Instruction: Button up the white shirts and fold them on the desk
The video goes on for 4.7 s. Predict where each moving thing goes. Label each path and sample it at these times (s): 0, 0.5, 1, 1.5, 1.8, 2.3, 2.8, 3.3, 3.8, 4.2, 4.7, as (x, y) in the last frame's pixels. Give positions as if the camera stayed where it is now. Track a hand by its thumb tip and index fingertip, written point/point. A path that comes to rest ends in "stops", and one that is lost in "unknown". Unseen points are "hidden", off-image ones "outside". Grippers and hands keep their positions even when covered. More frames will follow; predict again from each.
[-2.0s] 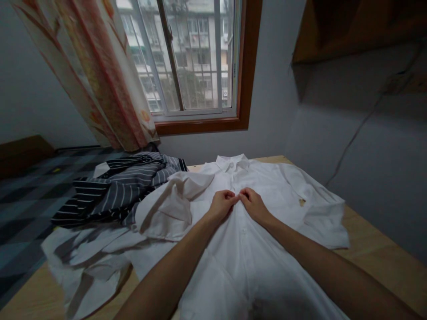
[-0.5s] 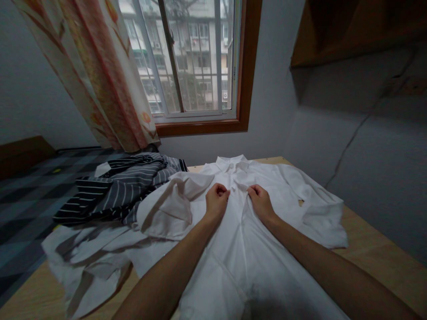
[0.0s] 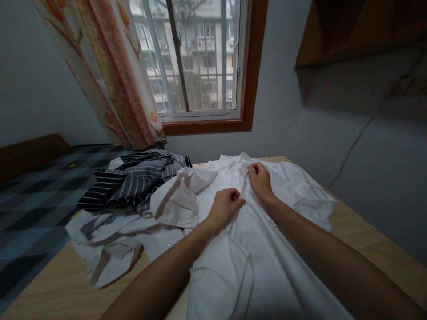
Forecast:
white button-up shirt: (248, 215) (244, 216) (244, 215) (245, 214) (245, 213) (244, 212) (245, 212) (245, 216) (239, 222) (246, 223) (242, 216)
left hand: (244, 202)/(240, 204) (242, 206)/(237, 204) (244, 206)/(238, 206) (242, 206)/(243, 208) (241, 204)/(246, 205) (244, 207)/(242, 208) (244, 207)/(246, 208) (238, 197)/(239, 190) (214, 204)/(206, 209) (241, 221)/(230, 217) (241, 226)/(242, 225)
right hand: (250, 166)/(249, 169) (244, 210)/(243, 210) (244, 206)/(244, 209) (245, 206)/(244, 209) (245, 205)/(244, 209) (245, 205)/(245, 209) (244, 204)/(243, 209) (258, 178)/(259, 185) (251, 206)/(253, 194) (274, 203)/(266, 200) (247, 223)/(245, 226)

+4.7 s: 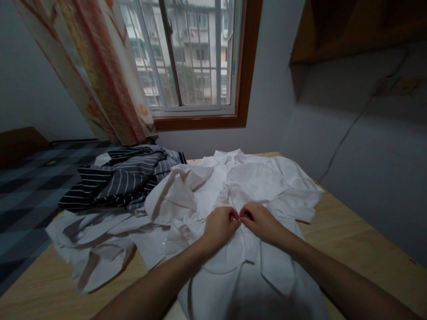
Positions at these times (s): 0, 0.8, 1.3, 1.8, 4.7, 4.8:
white button-up shirt: (239, 212) (240, 209) (241, 208) (242, 208) hidden (108, 193)
left hand: (237, 221)/(239, 220) (239, 211)/(240, 215) (242, 211)/(242, 212) (246, 216)/(242, 214) unknown
right hand: (244, 219)/(242, 221) (244, 212)/(243, 217) (241, 211)/(242, 217) (242, 209)/(245, 217) (240, 223)/(237, 202) (246, 215)/(245, 198)

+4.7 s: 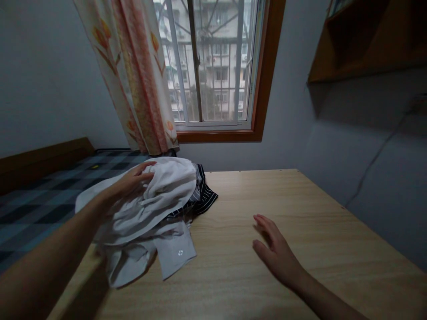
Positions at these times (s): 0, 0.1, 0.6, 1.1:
right hand: (257, 240)/(254, 218) (263, 232)/(262, 214) (387, 195)/(339, 179) (275, 280)/(259, 227)

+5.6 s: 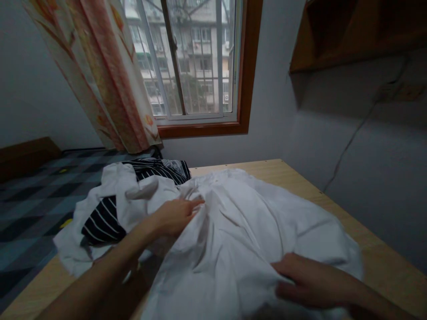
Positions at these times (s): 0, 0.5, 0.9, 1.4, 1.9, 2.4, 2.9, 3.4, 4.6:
white button-up shirt: (244, 240) (250, 241) (259, 229) (245, 233) (249, 237) (236, 238) (232, 238) (234, 237) (241, 231)
right hand: (279, 285)/(278, 287) (283, 205)/(282, 200) (312, 151)/(307, 147) (306, 187)/(306, 187) (323, 227)/(313, 226) (279, 230)/(257, 202) (318, 267)/(298, 252) (268, 199)/(262, 186) unknown

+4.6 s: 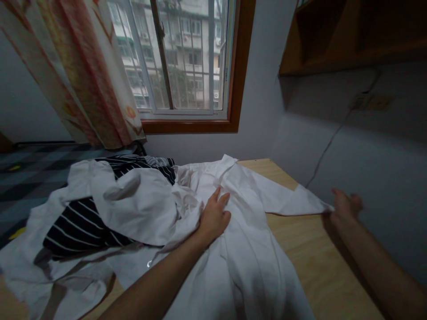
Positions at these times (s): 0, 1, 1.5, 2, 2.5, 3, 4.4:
white button-up shirt: (234, 233) (248, 239) (227, 241) (222, 237) (226, 236) (227, 237) (244, 236)
left hand: (225, 212)/(229, 195) (224, 249)/(227, 222) (154, 185)/(148, 174) (88, 151)/(71, 167) outside/(184, 315) (171, 288)/(163, 267) unknown

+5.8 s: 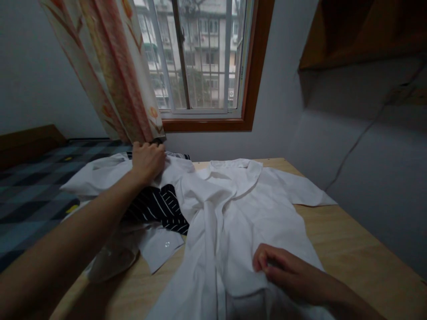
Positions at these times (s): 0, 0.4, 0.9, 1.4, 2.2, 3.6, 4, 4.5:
white button-up shirt: (240, 231) (241, 230) (242, 234) (243, 227) (239, 217) (243, 223) stops
left hand: (168, 154)/(163, 154) outside/(230, 289) (203, 258)/(205, 265) (237, 261)/(238, 258) (238, 180)/(225, 175) (241, 190)/(236, 183) (238, 188)/(233, 178) (235, 185)/(232, 185)
right hand: (263, 270)/(262, 275) (261, 296)/(251, 279) (302, 270)/(307, 282) (287, 291)/(270, 280) unknown

